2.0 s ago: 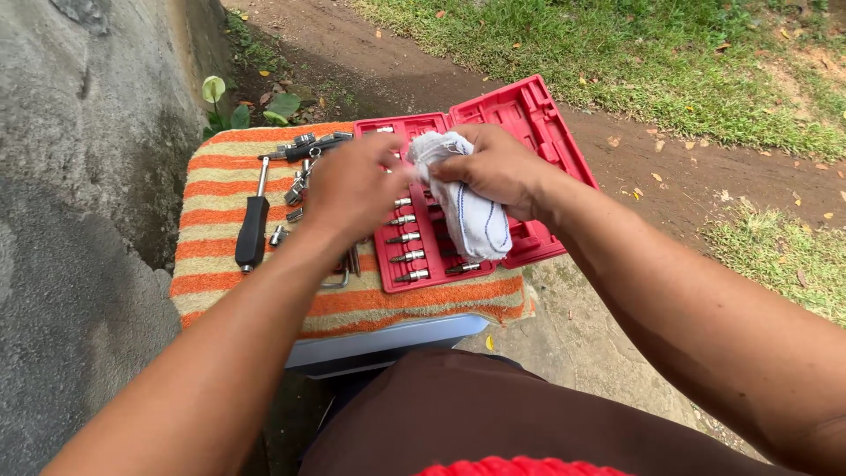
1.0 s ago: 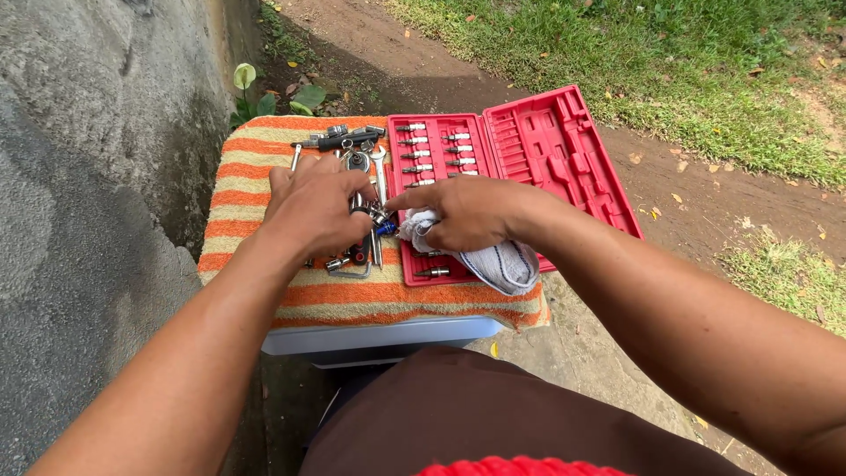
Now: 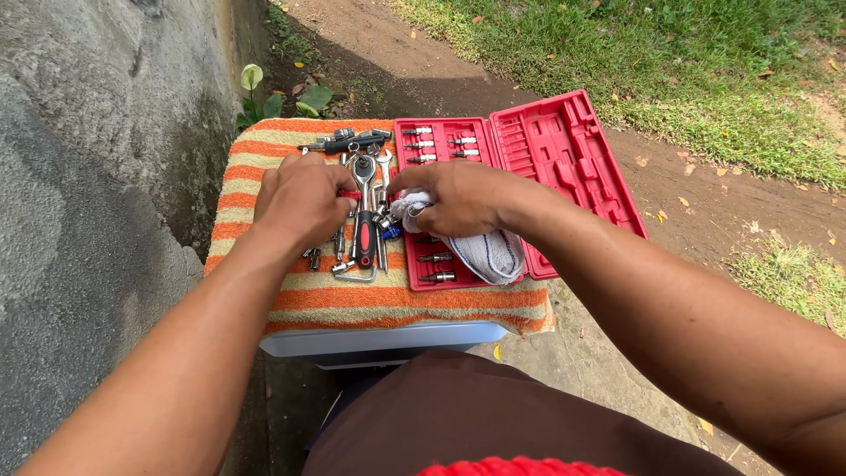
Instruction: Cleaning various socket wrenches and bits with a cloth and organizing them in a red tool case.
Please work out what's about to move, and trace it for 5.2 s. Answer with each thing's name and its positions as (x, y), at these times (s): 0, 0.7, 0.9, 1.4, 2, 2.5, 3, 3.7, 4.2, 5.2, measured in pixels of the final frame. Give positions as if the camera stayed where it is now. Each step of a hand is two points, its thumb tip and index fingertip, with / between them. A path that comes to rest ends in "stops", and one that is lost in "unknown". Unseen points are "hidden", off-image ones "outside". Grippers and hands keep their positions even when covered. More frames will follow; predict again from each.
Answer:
white cloth with blue stripes: (476, 249) (474, 212) (478, 197) (453, 178) (465, 181) (463, 184) (459, 180) (461, 176) (450, 126) (478, 126)
long slim chrome socket: hidden hidden hidden hidden hidden hidden hidden (375, 135) (387, 105) (401, 104)
left hand: (356, 201)/(354, 192) (350, 159)/(360, 139) (342, 160)/(352, 131) (345, 145)/(370, 131) (378, 146)/(378, 141) (387, 156)/(378, 150) (384, 160)/(376, 151) (383, 142)/(374, 139) (379, 75)/(382, 85) (395, 81)/(405, 82)
right hand: (413, 229)/(391, 192) (423, 190)/(399, 158) (425, 173)/(407, 140) (406, 161)/(378, 139) (415, 172)/(385, 146) (416, 170)/(396, 146) (419, 171)/(402, 165) (417, 164)/(384, 144) (426, 78)/(417, 74) (446, 78)/(438, 74)

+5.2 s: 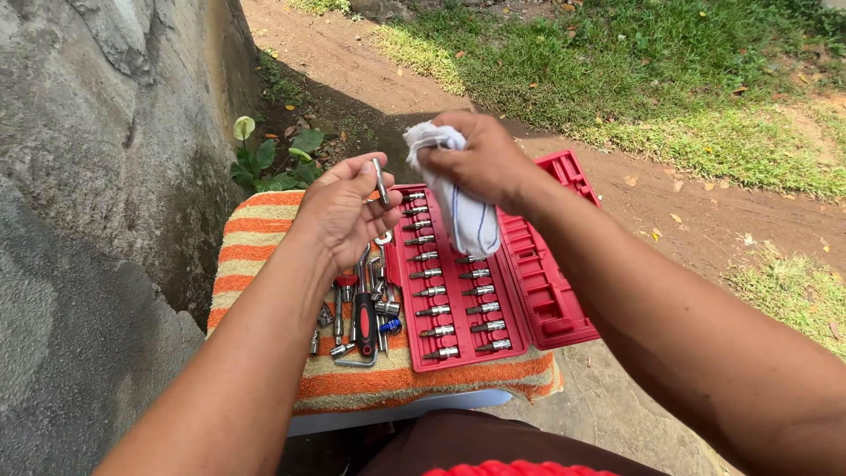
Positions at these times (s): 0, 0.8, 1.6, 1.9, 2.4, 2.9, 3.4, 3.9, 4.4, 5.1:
white cloth with blue stripes: (460, 201) (447, 239) (425, 269) (429, 265) (406, 240) (423, 232) (449, 238) (457, 217) (455, 215) (461, 228)
long slim chrome socket: (381, 182) hidden (326, 249) (312, 261) stops
small chrome bit socket: hidden hidden hidden hidden (350, 194) (388, 195) (369, 195) (407, 178) (413, 182) (408, 187)
left hand: (372, 163)/(383, 159) (408, 194)/(415, 187) (322, 245)/(320, 238) (309, 238)/(314, 224) (345, 209)/(342, 208) (388, 207)/(394, 220) (378, 217)/(383, 196) (416, 191)/(419, 175) (411, 192)/(415, 181) (422, 199)/(428, 194)
right hand: (423, 158)/(416, 153) (412, 181)/(409, 180) (361, 236)/(357, 228) (367, 232)/(365, 224) (361, 188)/(362, 170) (387, 173)/(386, 168) (396, 208)/(388, 207) (416, 174)/(419, 163) (418, 166)/(417, 165) (421, 180)/(419, 183)

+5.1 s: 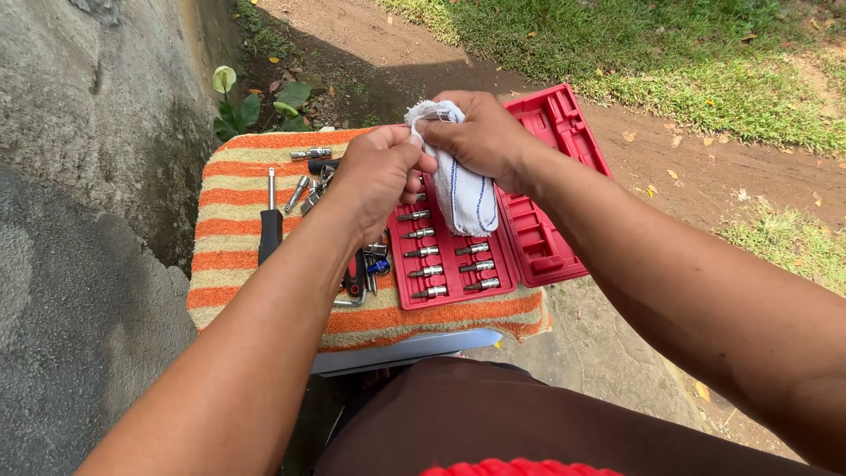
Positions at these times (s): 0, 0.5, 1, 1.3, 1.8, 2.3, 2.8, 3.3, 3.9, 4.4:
white cloth with blue stripes: (460, 178) (458, 173) (458, 190) (460, 185) (455, 190) (443, 190) (429, 206) (448, 210) (458, 198) (459, 196)
left hand: (419, 147)/(426, 143) (397, 142)/(403, 128) (401, 139)/(410, 137) (404, 142)/(410, 139) (402, 140)/(407, 142) (407, 146)/(406, 146) (383, 147)/(398, 133) (398, 145)/(409, 133) (417, 160)/(421, 158) (408, 147)/(416, 132)
right hand: (419, 126)/(417, 130) (416, 122)/(408, 120) (407, 139)/(396, 133) (411, 131)/(407, 131) (407, 137)/(400, 133) (400, 123)/(404, 129) (389, 143)/(386, 141) (401, 141)/(399, 160) (418, 128)/(413, 135) (422, 124)/(415, 127)

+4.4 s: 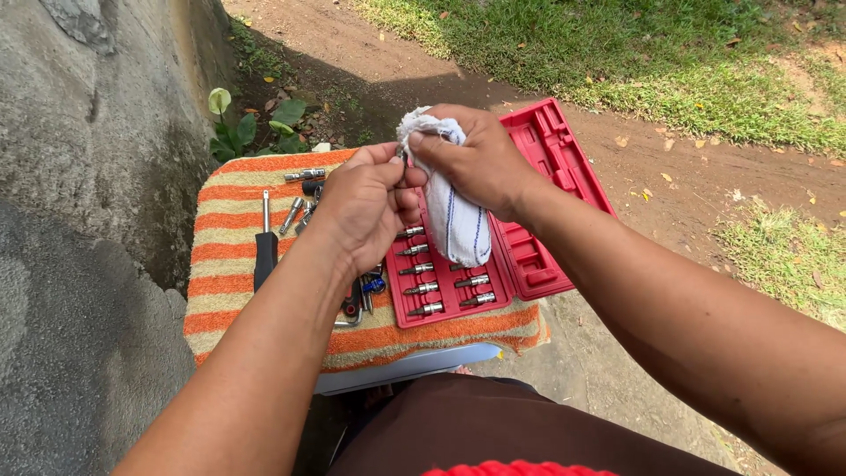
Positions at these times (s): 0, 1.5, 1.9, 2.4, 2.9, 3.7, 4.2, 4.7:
white cloth with blue stripes: (453, 209) (435, 207) (432, 212) (436, 216) (443, 216) (453, 226) (458, 222) (463, 225)
small chrome bit socket: (400, 155) (390, 154) (391, 156) (393, 159) (394, 161) (395, 171) (396, 177) (396, 170)
left hand: (401, 162)/(409, 146) (385, 159)/(396, 157) (384, 165)/(391, 163) (386, 157)/(392, 158) (385, 171)/(399, 161) (409, 186)/(416, 176) (399, 182)/(400, 165) (406, 183)/(405, 169)
right hand: (413, 139)/(408, 142) (389, 134)/(386, 145) (388, 140)/(378, 150) (385, 148)/(378, 148) (398, 145)/(392, 150) (403, 163)/(392, 168) (413, 162)/(401, 179) (410, 169)/(404, 180)

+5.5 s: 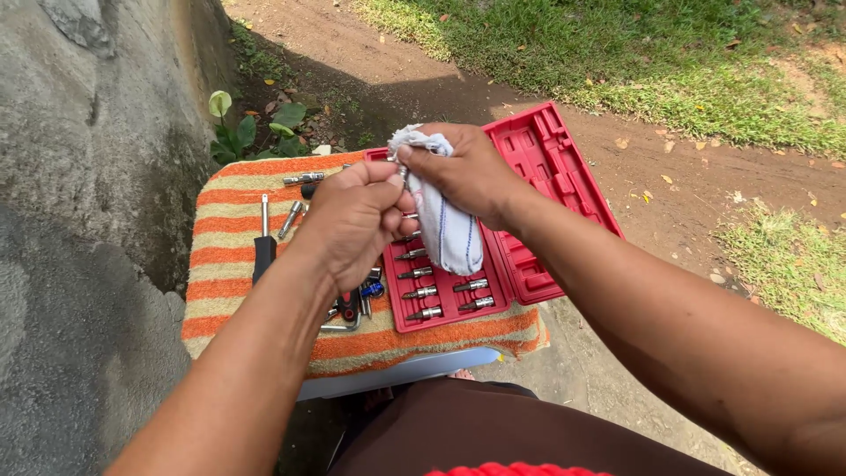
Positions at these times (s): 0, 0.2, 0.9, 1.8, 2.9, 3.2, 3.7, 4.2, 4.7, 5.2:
left hand: (399, 183)/(404, 171) (393, 172)/(402, 171) (385, 160)/(397, 159) (388, 169)/(398, 171) (384, 172)/(393, 165) (391, 174)/(404, 158) (391, 172)/(405, 154) (390, 176)/(401, 180) (397, 180)/(402, 168) (388, 166)/(396, 161)
right hand: (400, 152)/(395, 159) (398, 173)/(385, 171) (384, 164)/(373, 164) (397, 152)/(396, 168) (385, 153)/(379, 161) (396, 146)/(394, 153) (395, 150)/(386, 157) (396, 159)/(388, 166) (405, 162)/(399, 178) (384, 161)/(374, 157)

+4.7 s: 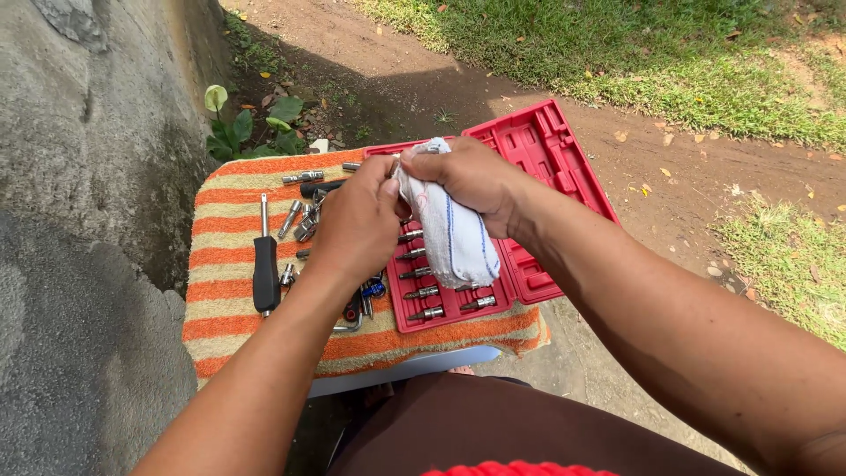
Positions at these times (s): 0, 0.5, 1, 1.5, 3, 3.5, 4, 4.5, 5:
left hand: (395, 179)/(401, 166) (386, 163)/(395, 159) (384, 170)/(387, 171) (387, 163)/(387, 170) (399, 170)/(396, 165) (383, 171)/(397, 162) (397, 165)/(412, 157) (405, 170)/(420, 173) (395, 173)/(402, 165)
right hand: (403, 159)/(398, 176) (382, 159)/(371, 155) (384, 150)/(380, 156) (390, 146)/(384, 155) (407, 161)/(399, 176) (385, 168)/(388, 169) (406, 139)/(407, 145) (405, 146)/(404, 147) (391, 156)/(390, 156)

